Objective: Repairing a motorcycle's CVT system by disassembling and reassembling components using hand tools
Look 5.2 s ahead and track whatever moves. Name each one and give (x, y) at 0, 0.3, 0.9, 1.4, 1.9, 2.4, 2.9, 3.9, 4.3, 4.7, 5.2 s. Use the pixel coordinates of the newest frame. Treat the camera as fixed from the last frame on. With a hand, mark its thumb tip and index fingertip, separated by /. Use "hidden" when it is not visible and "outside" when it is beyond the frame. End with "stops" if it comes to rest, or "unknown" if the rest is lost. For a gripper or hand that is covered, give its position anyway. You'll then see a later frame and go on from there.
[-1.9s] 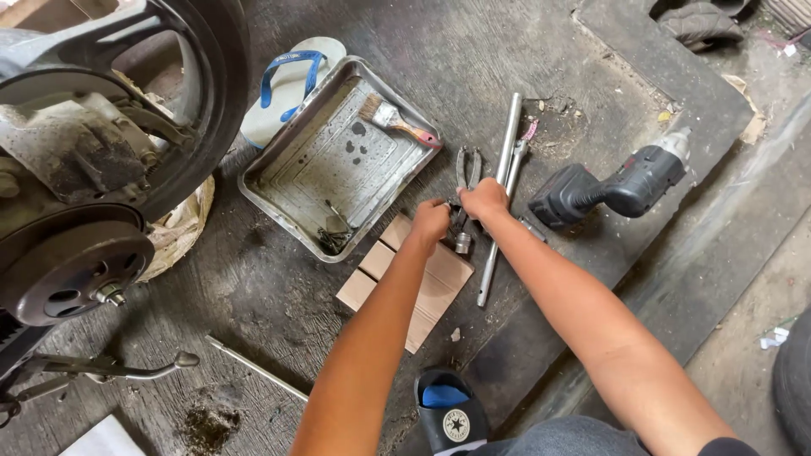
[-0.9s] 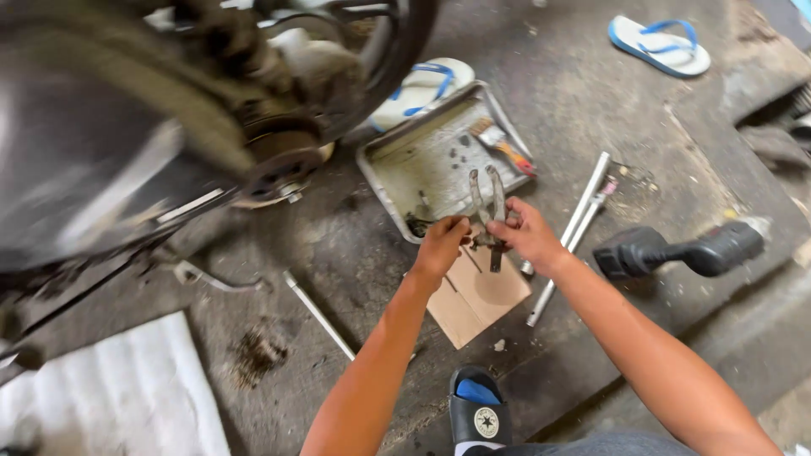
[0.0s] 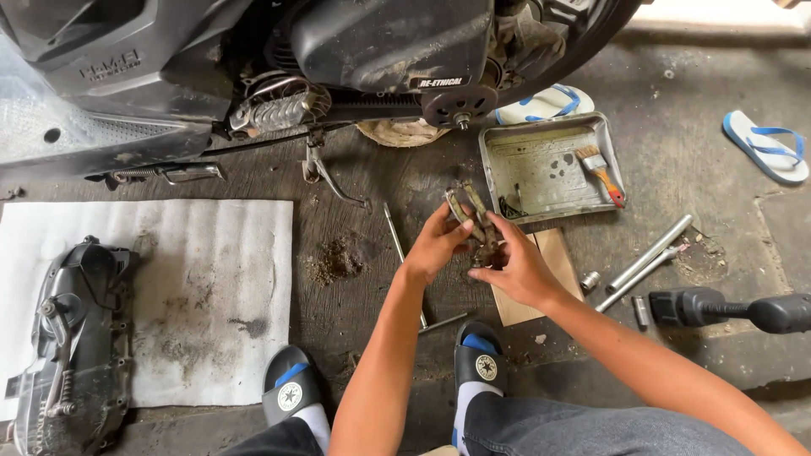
Y-shaped metal clutch holder tool: (475, 225) (471, 222) (458, 240) (466, 234) (469, 225) (449, 270) (455, 257) stops
left hand: (471, 222)/(468, 214) (467, 222)/(467, 217) (418, 225)/(459, 232) (455, 217)/(468, 230) (476, 239)/(469, 230) (446, 278)/(438, 273) (448, 203)/(436, 187) (458, 155)/(459, 128) (465, 137)/(463, 128) (467, 131)/(463, 129) (467, 129)/(465, 130)
right hand: (472, 272)/(491, 212) (465, 270)/(481, 233) (468, 230)/(466, 236) (476, 225)/(478, 228) (481, 221)/(481, 223) (459, 266)/(464, 265) (465, 189)/(465, 178) (471, 141)/(471, 126) (467, 133)/(470, 125) (473, 137)/(471, 128) (472, 137)/(470, 130)

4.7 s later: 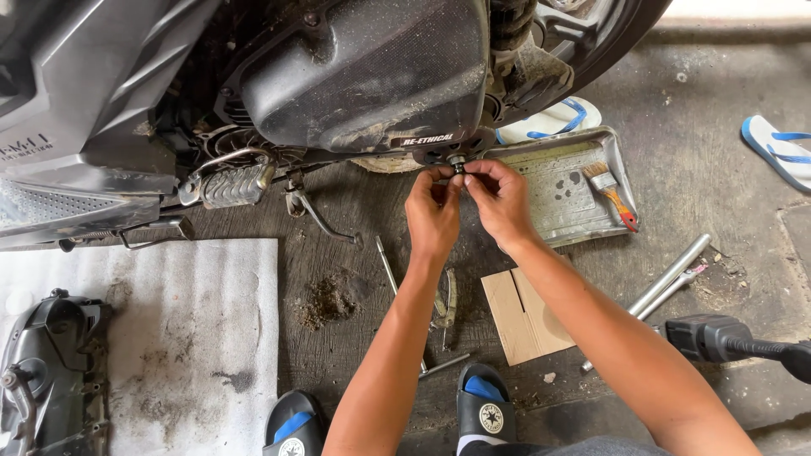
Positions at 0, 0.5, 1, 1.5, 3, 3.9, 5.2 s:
Y-shaped metal clutch holder tool: (446, 308) (446, 308) (446, 308) (446, 308) (447, 299) (464, 250) (461, 215)
small dark shaft ring: (459, 170) (460, 170) (457, 198) hidden hidden hidden hidden
left hand: (458, 178)/(454, 174) (457, 176)/(456, 176) (463, 199)/(461, 202) (472, 222)/(465, 213) (453, 319)/(443, 317) (446, 275)/(446, 281) (489, 216)/(462, 229)
right hand: (465, 180)/(463, 172) (465, 180)/(463, 173) (460, 200)/(461, 195) (495, 196)/(494, 195) (451, 309)/(455, 301) (469, 261)/(484, 256) (456, 230)/(460, 219)

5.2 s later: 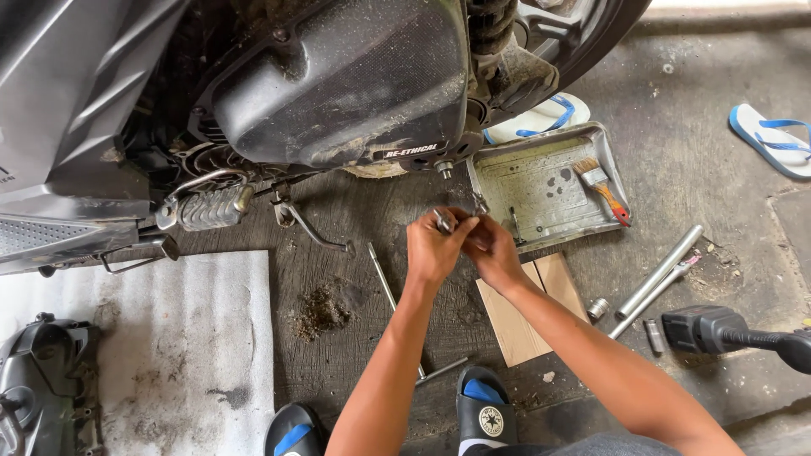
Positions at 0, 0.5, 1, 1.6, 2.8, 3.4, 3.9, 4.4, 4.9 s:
Y-shaped metal clutch holder tool: (456, 223) (447, 191) (446, 226) (451, 219) (449, 185) (448, 182) (449, 180) stops
left hand: (484, 222)/(457, 237) (461, 187)/(434, 196) (467, 233)/(443, 214) (469, 229)/(434, 214) (461, 178)/(442, 182) (480, 175)/(442, 178) (471, 172)/(440, 176) (475, 171)/(445, 179) (465, 173)/(442, 184)
right hand: (452, 237)/(455, 226) (450, 205)/(451, 191) (465, 242)/(458, 235) (457, 238)/(462, 239) (475, 197)/(474, 187) (473, 192)/(465, 193) (473, 182)/(464, 201) (482, 183)/(470, 193) (484, 174)/(471, 202)

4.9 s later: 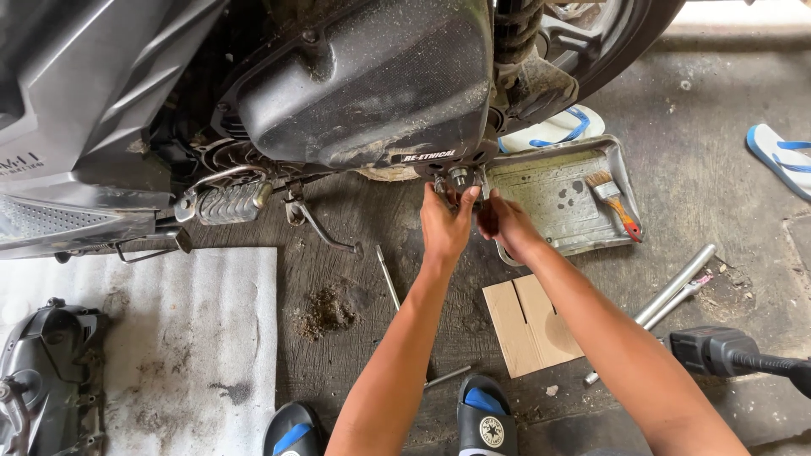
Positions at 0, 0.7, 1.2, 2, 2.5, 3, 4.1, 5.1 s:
left hand: (475, 188)/(452, 197) (475, 190)/(449, 198) (476, 196)/(447, 193) (480, 193)/(435, 179) (473, 188)/(424, 176) (472, 182)/(428, 178) (485, 175)/(426, 182) (470, 181)/(439, 182)
right hand: (494, 188)/(479, 217) (481, 206)/(478, 215) (469, 211)/(467, 203) (461, 202)/(458, 201) (464, 200)/(461, 201) (460, 212)/(459, 208) (491, 182)/(487, 198) (493, 181)/(488, 205)

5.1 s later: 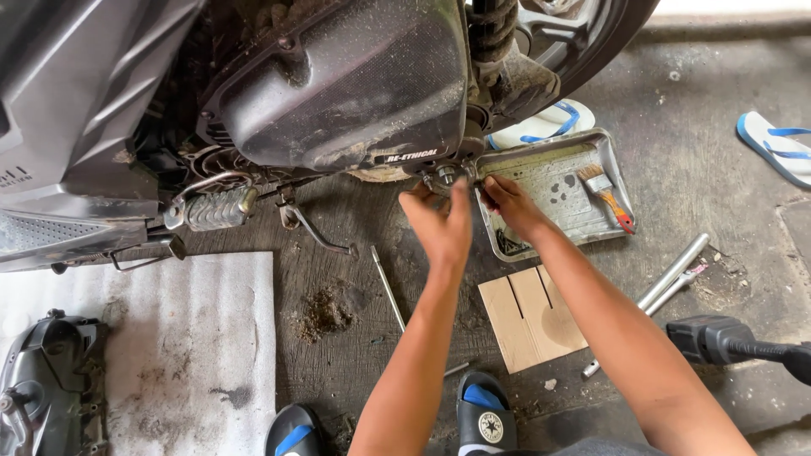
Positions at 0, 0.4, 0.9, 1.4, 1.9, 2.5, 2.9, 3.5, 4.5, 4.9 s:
rectangular metal parts tray: (554, 193) (554, 193) (548, 193) (588, 192) (644, 176) (665, 169) stops
silver metal pipe: (668, 279) (668, 279) (668, 279) (668, 279) (668, 279) (668, 279) (676, 271) (671, 283) (604, 210) (572, 197)
left hand: (464, 180)/(433, 182) (431, 189)/(428, 190) (430, 190)/(425, 189) (424, 188)/(420, 188) (418, 184)/(410, 186) (420, 182)/(413, 185) (422, 181)/(415, 184) (433, 180)/(430, 183) (431, 181)/(426, 170) (439, 180)/(435, 170)
right hand: (487, 178)/(483, 203) (484, 175)/(486, 198) (480, 244)/(493, 238) (516, 230)/(525, 232) (570, 221)/(577, 220) (616, 226)/(627, 223) (638, 282)/(672, 297) (650, 296)/(651, 305) (585, 209)/(594, 209) (556, 193)/(559, 192)

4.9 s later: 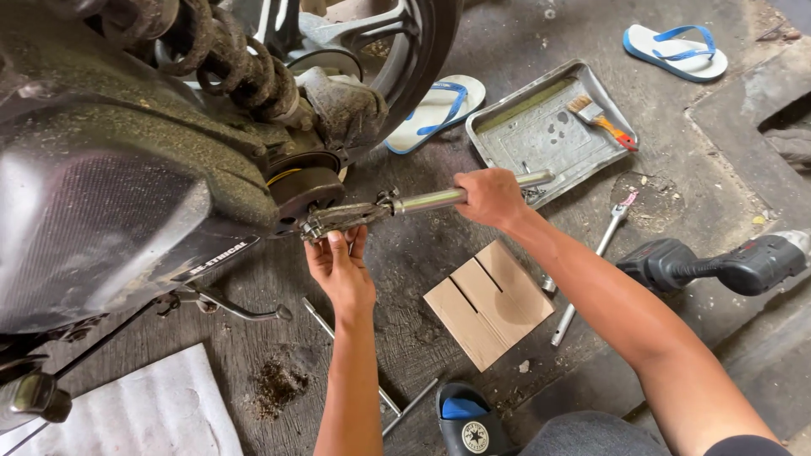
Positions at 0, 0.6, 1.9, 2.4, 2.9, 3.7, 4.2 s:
silver metal pipe: (471, 194) (422, 197) (418, 184) (413, 201) stops
long chrome breaker bar: (590, 270) (590, 270) (590, 270) (591, 260) (622, 287) (470, 284) (494, 278)
left hand: (331, 231)/(323, 223) (321, 231)/(319, 231) (354, 243)/(349, 242) (408, 227)/(389, 218) (439, 265)/(427, 260) (453, 231)/(474, 272) (460, 239)/(452, 263)
right hand: (457, 194)/(460, 191) (409, 203)/(412, 198) (409, 219)/(427, 170) (572, 278)/(582, 289) (599, 292)/(596, 302) (494, 281)/(521, 289) (493, 284)/(501, 272)

